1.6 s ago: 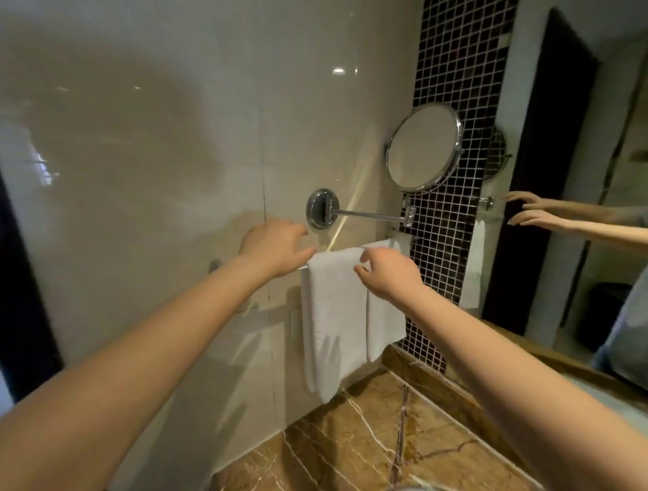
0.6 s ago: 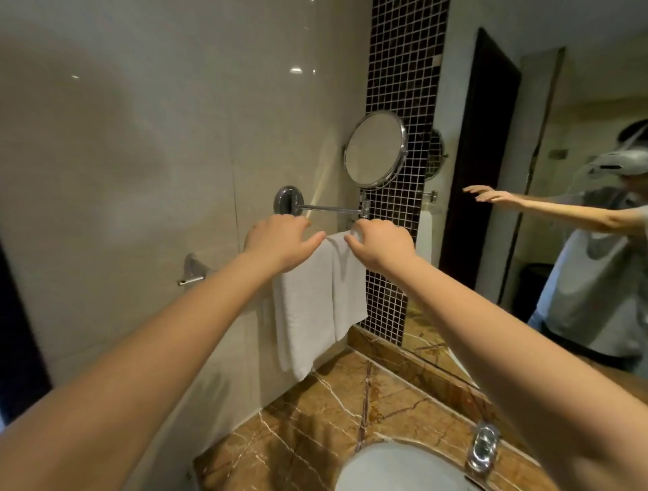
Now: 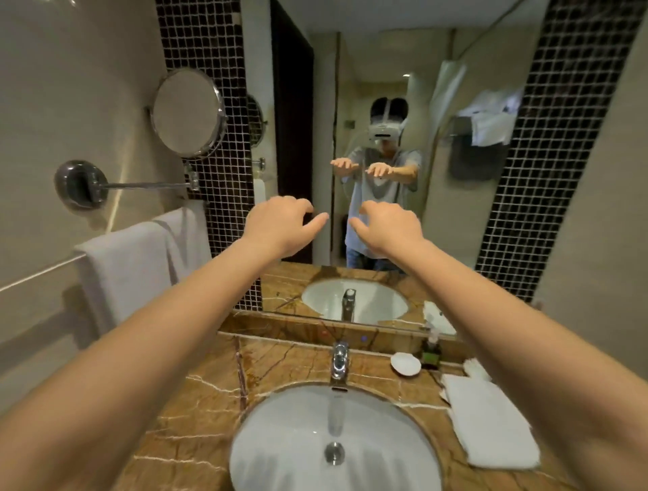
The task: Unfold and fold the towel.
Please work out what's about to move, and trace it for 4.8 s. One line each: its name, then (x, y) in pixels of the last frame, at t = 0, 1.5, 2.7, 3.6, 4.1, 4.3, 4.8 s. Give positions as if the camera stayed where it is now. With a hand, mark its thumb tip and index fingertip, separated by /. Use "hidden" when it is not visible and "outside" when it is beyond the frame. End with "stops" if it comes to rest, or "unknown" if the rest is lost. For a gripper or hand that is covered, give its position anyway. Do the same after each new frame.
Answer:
white hand towel: (489, 420) (489, 420) (492, 403) (467, 412) outside outside outside
left hand: (325, 212)/(308, 208) (507, 400)/(492, 390) (493, 406)/(490, 399) (445, 439)/(443, 434) outside outside outside
right hand: (352, 215)/(365, 214) (519, 406)/(524, 398) (502, 412)/(492, 403) (498, 379)/(492, 374) outside outside outside

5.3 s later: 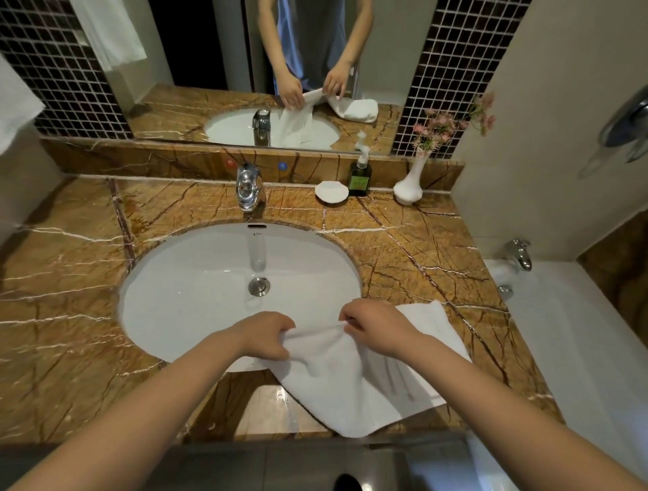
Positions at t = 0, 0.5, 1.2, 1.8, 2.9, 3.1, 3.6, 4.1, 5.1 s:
white hand towel: (349, 373) (313, 371) (292, 375) (285, 370) (268, 378) (268, 381) (261, 376) (252, 373) (235, 371)
left hand: (285, 352)/(279, 343) (250, 326)/(235, 326) (163, 367)/(161, 354) (129, 354)/(120, 358) (93, 402)/(112, 381) (92, 398)/(110, 381) (75, 408)/(81, 397) (50, 410)/(46, 405) (286, 377)/(291, 356)
right hand: (345, 318)/(341, 320) (346, 324)/(337, 325) (229, 327)/(223, 330) (181, 403)/(181, 362) (89, 397)/(98, 384) (103, 416)/(103, 397) (95, 417)/(101, 372) (170, 389)/(184, 352) (356, 341)/(350, 321)

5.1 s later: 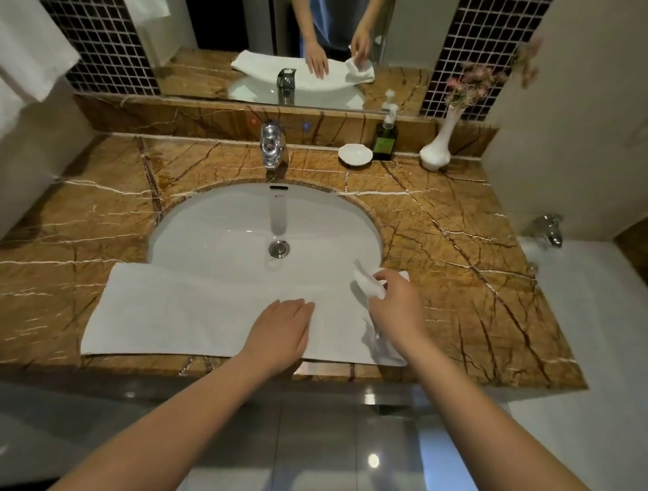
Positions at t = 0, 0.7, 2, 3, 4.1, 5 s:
white hand towel: (258, 314) (314, 316) (319, 317) (334, 325) (322, 332) (319, 339)
left hand: (307, 324)/(312, 307) (411, 339)/(412, 323) (375, 345)/(411, 303) (352, 321)/(336, 289) (268, 320)/(256, 298) (176, 337)/(167, 307)
right hand: (377, 294)/(372, 275) (493, 307)/(498, 312) (494, 343)/(503, 318) (453, 342)/(442, 306) (382, 336)/(374, 306) (278, 352)/(269, 320)

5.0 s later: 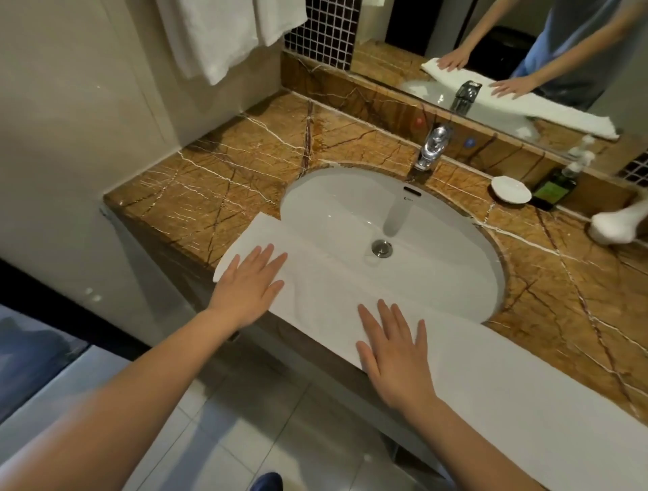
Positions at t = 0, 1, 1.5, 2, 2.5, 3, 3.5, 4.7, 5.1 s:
white hand towel: (405, 349) (382, 340) (382, 336) (378, 342) (378, 342) (378, 335) (388, 334) (399, 335) (404, 335)
left hand: (281, 277)/(284, 249) (230, 266)/(230, 259) (224, 274)/(227, 264) (217, 272)/(226, 262) (222, 273)/(222, 263) (207, 261)/(214, 251) (212, 253)/(221, 232) (423, 335)/(424, 305) (425, 340)/(422, 310)
right hand: (363, 338)/(363, 306) (236, 258)/(240, 256) (260, 257)/(253, 234) (231, 301)/(232, 282) (264, 271)/(269, 246) (303, 276)/(314, 251) (330, 285)/(334, 263) (497, 382)/(499, 351) (522, 401)/(520, 361)

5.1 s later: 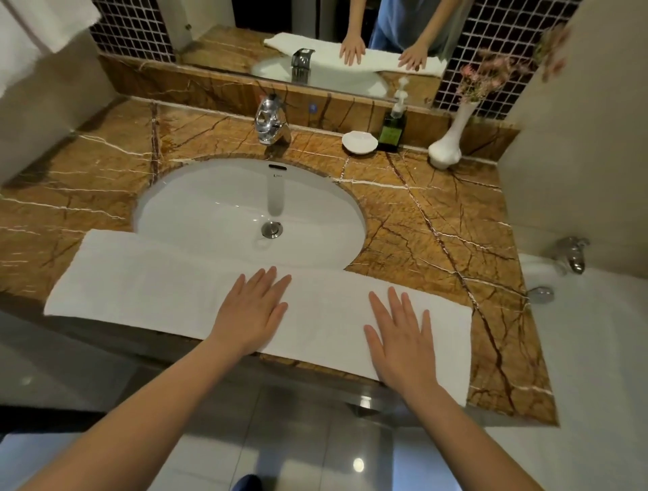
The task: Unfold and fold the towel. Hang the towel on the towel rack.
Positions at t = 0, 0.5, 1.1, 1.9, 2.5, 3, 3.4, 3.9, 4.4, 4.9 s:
white hand towel: (268, 304) (269, 307) (268, 309) (274, 309) (270, 309) (258, 306) (263, 300) (238, 282) (239, 252) (240, 155)
left hand: (284, 302)/(287, 275) (348, 327)/(357, 295) (340, 334)/(355, 301) (281, 256)/(286, 257) (282, 266)/(293, 262) (280, 265)/(277, 264) (278, 256)/(272, 256) (281, 221)/(266, 223) (283, 132)/(285, 147) (277, 4)/(286, 30)
right hand: (371, 324)/(374, 291) (409, 335)/(412, 300) (407, 333)/(415, 300) (341, 382)/(338, 392) (265, 337)/(265, 361) (264, 344)/(259, 360) (279, 343)/(292, 349) (300, 301)/(310, 305) (370, 213)/(388, 219) (372, 100)/(381, 73)

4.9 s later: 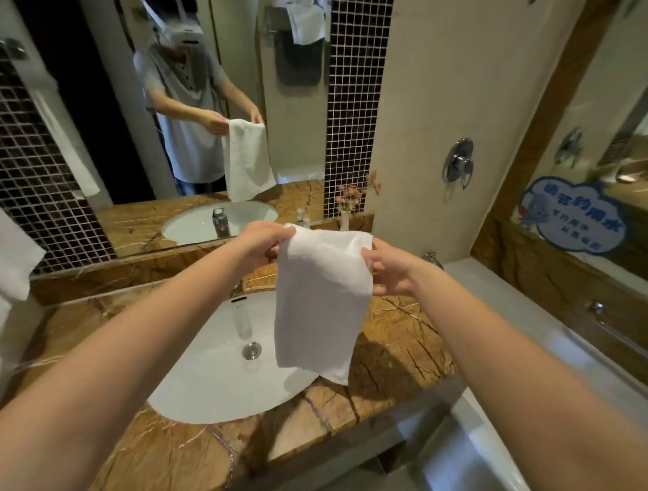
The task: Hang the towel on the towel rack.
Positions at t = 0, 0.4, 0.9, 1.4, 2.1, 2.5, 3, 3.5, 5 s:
white hand towel: (322, 302) (295, 285) (248, 281) (229, 236) (181, 199) (114, 167) outside outside outside
left hand: (296, 232)/(296, 237) (271, 209)/(271, 212) (204, 216)/(207, 220) (151, 182)/(124, 173) (72, 122)/(52, 107) outside outside unknown
right hand: (357, 254)/(350, 241) (319, 258)/(321, 272) (279, 239)/(279, 236) (227, 167)/(222, 155) (181, 111)/(174, 96) (112, 64)/(98, 45) outside outside outside

